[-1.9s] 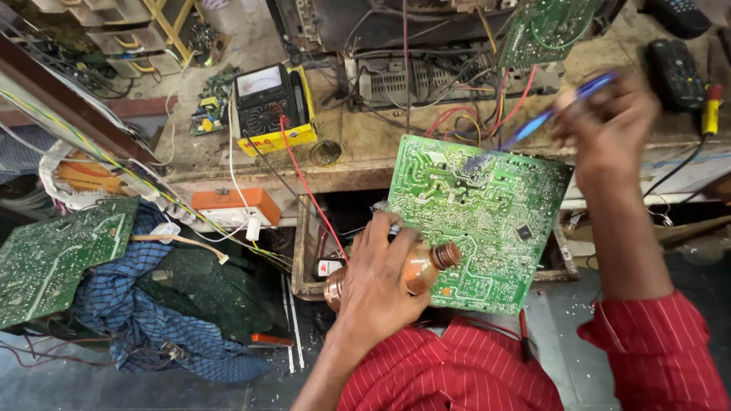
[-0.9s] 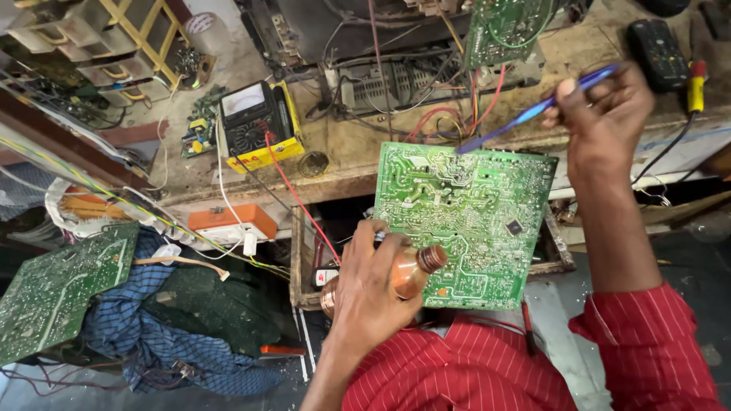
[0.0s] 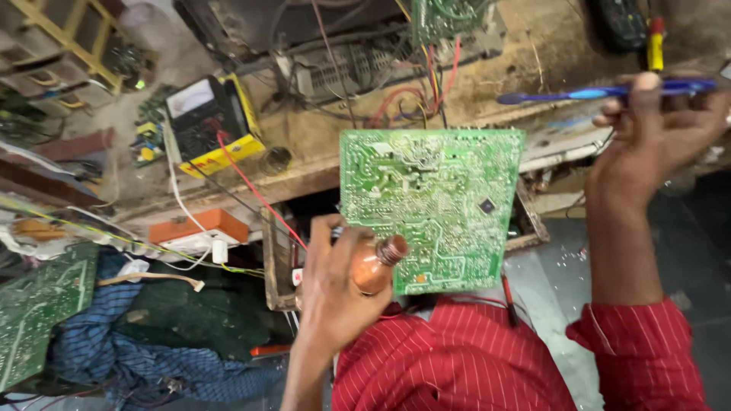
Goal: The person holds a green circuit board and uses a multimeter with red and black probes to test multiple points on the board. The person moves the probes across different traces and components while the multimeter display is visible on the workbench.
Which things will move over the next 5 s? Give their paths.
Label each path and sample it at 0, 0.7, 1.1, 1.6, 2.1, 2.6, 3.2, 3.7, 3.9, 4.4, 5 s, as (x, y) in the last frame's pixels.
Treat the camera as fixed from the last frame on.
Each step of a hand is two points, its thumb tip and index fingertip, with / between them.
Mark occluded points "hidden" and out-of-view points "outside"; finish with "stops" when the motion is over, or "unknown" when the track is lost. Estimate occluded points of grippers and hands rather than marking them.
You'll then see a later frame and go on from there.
blue toothbrush: (605, 92) (534, 232) (511, 222) (564, 313) stops
bottle of orange-brown liquid: (363, 269) (394, 320) (412, 331) (429, 350) (441, 347) (454, 341) (435, 358) (406, 352) outside (100, 278) hidden
black bottle cap: (338, 233) hidden hidden (451, 310) (452, 383) (479, 325) (486, 312) (424, 383) (112, 275) hidden hidden
left hand: (388, 274)/(370, 234) (412, 342)/(399, 275) (430, 354)/(422, 273) (450, 377)/(434, 257) (463, 380)/(456, 276) (475, 363)/(460, 260) (467, 369)/(456, 270) (431, 323)/(416, 264) (244, 251)/(205, 241) (120, 163)/(94, 180) outside
right hand: (646, 89)/(677, 85) (513, 228)/(511, 215) (507, 238)/(506, 216) (455, 307)/(447, 281) (495, 334)/(470, 304) (503, 303)/(490, 264) (501, 293)/(491, 259) (500, 286)/(489, 242) (517, 290)/(499, 264) (534, 348)/(520, 333) (575, 351)/(572, 338)

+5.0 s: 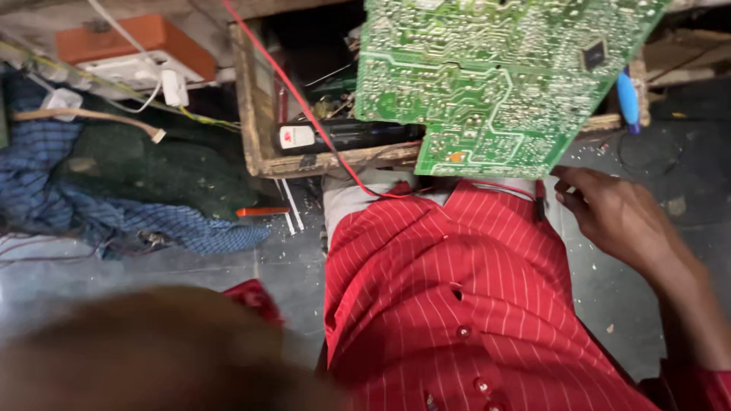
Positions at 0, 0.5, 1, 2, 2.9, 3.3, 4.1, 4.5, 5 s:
red multimeter probe: (540, 201) hidden hidden (378, 249) (454, 280) (480, 345) hidden hidden hidden
black and grey multimeter probe: hidden hidden hidden (303, 248) (390, 254) (258, 286) (175, 153) (341, 87) (364, 67)
left hand: (280, 375)/(212, 337) outside/(441, 384) outside (340, 241)/(343, 219) (421, 282)/(396, 214) (295, 289)/(287, 243) (218, 147)/(227, 62) (396, 29)/outside (412, 14)/outside
right hand: (562, 200)/(563, 187) (552, 205)/(548, 188) (445, 189)/(445, 171) (388, 229)/(375, 222) (438, 232)/(409, 218) (454, 278)/(423, 254) (542, 98)/(568, 75) (487, 14)/outside outside

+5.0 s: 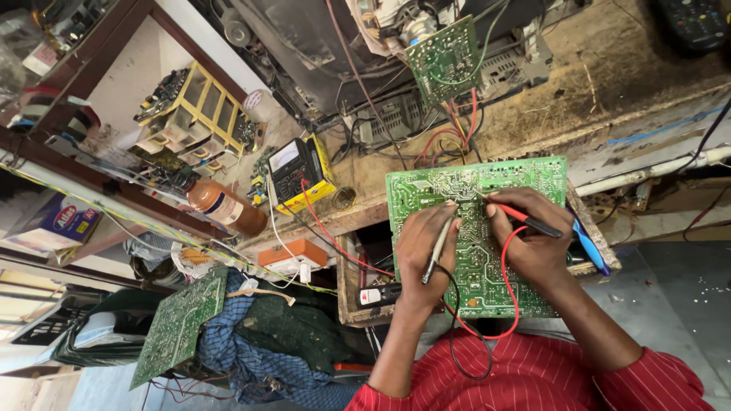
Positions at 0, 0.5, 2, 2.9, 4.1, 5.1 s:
red multimeter probe: (523, 217) (517, 218) (509, 216) (507, 216) (511, 211) (529, 199)
black and grey multimeter probe: (437, 248) (441, 249) (435, 243) (434, 243) (437, 228) (454, 217)
left hand: (458, 221)/(452, 208) (457, 221)/(452, 208) (452, 216)/(446, 202) (448, 215)/(443, 200) (453, 200)/(445, 187) (464, 193)/(458, 178)
right hand: (492, 206)/(495, 196) (488, 208)/(490, 197) (480, 207)/(482, 196) (477, 208)/(478, 196) (482, 203)/(483, 190) (497, 191)/(502, 187)

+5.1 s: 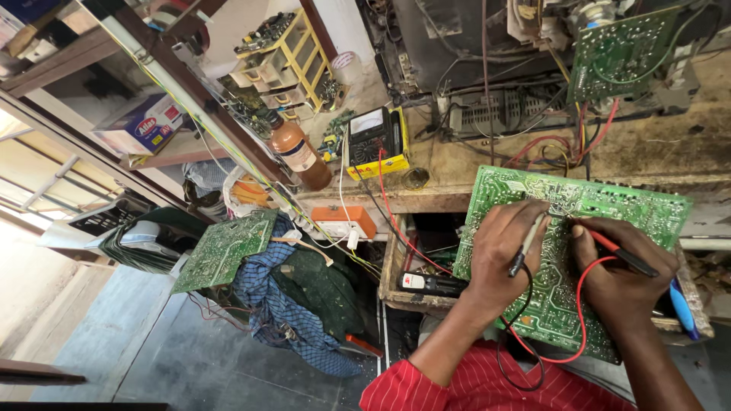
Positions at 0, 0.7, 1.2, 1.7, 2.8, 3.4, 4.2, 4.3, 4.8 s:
red multimeter probe: (614, 248) (604, 253) (605, 253) (613, 249) (592, 251) (607, 247) (600, 250) (602, 251) (608, 252)
black and grey multimeter probe: (527, 242) (518, 247) (518, 247) (524, 243) (519, 246) (529, 247) (509, 248) stops
left hand: (546, 221)/(546, 202) (538, 226)/(537, 208) (537, 225)/(536, 207) (545, 220)/(544, 202) (539, 224)/(539, 206) (548, 224)/(548, 204) (533, 224)/(533, 210) stops
right hand: (578, 229)/(586, 226) (570, 232)/(577, 222) (570, 232)/(576, 221) (577, 229)/(582, 225) (568, 230)/(571, 205) (578, 225)/(582, 212) (571, 231)/(579, 216) (571, 230)/(579, 216) (577, 231)/(585, 217)

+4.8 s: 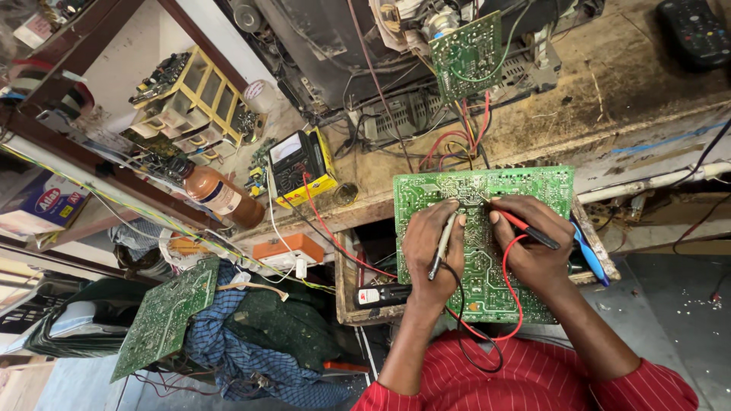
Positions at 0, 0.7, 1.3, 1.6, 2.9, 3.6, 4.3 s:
red multimeter probe: (523, 226) (524, 225) (522, 223) (526, 223) (527, 224) (545, 213) (545, 212)
black and grey multimeter probe: (442, 245) (446, 246) (450, 245) (454, 244) (453, 244) (469, 234) (470, 235)
left hand: (460, 217)/(454, 205) (465, 218)/(459, 206) (468, 217)/(464, 206) (471, 217)/(467, 205) (472, 217)/(468, 206) (485, 209)/(481, 196) (486, 210)/(482, 196)
right hand: (494, 212)/(497, 199) (495, 214)/(499, 203) (493, 213)/(497, 198) (497, 212)/(501, 198) (498, 212)/(502, 197) (512, 202)/(516, 194) (514, 201)/(518, 193)

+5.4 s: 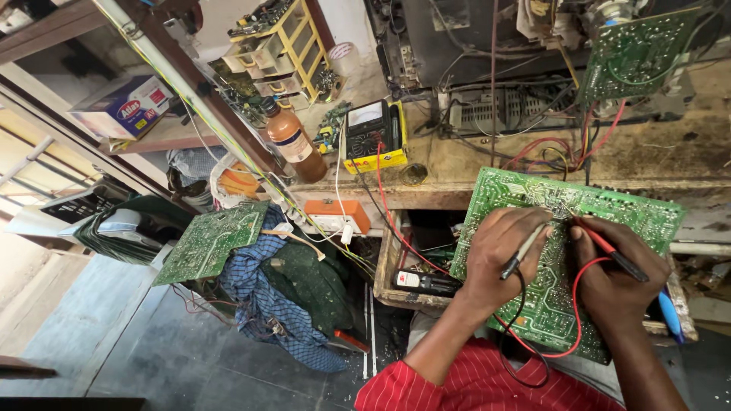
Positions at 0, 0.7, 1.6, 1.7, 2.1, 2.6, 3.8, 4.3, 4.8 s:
black and grey multimeter probe: (522, 250) (516, 251) (514, 252) (515, 253) (522, 250) (519, 249) (523, 251) (527, 250) (506, 251)

